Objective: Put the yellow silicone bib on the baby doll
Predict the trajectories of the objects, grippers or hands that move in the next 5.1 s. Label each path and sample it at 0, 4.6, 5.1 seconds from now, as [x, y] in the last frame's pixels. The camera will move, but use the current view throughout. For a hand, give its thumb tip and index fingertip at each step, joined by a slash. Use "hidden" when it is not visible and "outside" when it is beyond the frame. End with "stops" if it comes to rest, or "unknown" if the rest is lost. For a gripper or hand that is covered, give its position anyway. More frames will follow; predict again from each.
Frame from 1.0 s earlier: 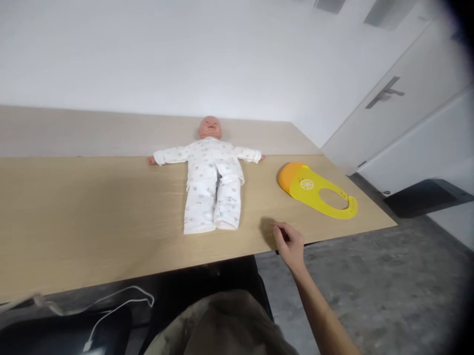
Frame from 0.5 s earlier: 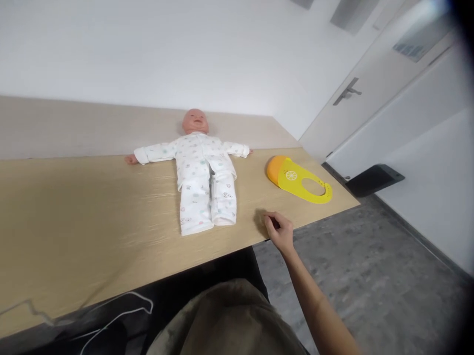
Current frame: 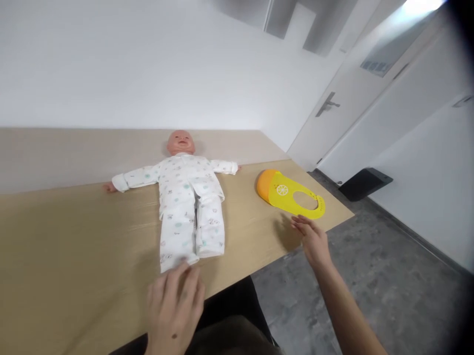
yellow silicone bib with orange pocket: [281, 189] [179, 183] [176, 181]
left hand: [193, 275]/[200, 270] [156, 151]/[158, 154] [160, 159]/[161, 162]
right hand: [297, 223]/[297, 219] [195, 136]/[196, 130] [193, 157]/[193, 151]

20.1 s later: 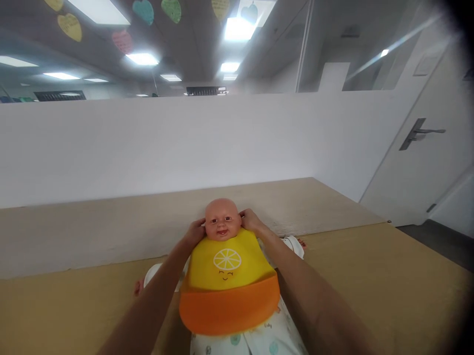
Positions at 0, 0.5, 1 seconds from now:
yellow silicone bib with orange pocket: [227, 272] [227, 266] [226, 261]

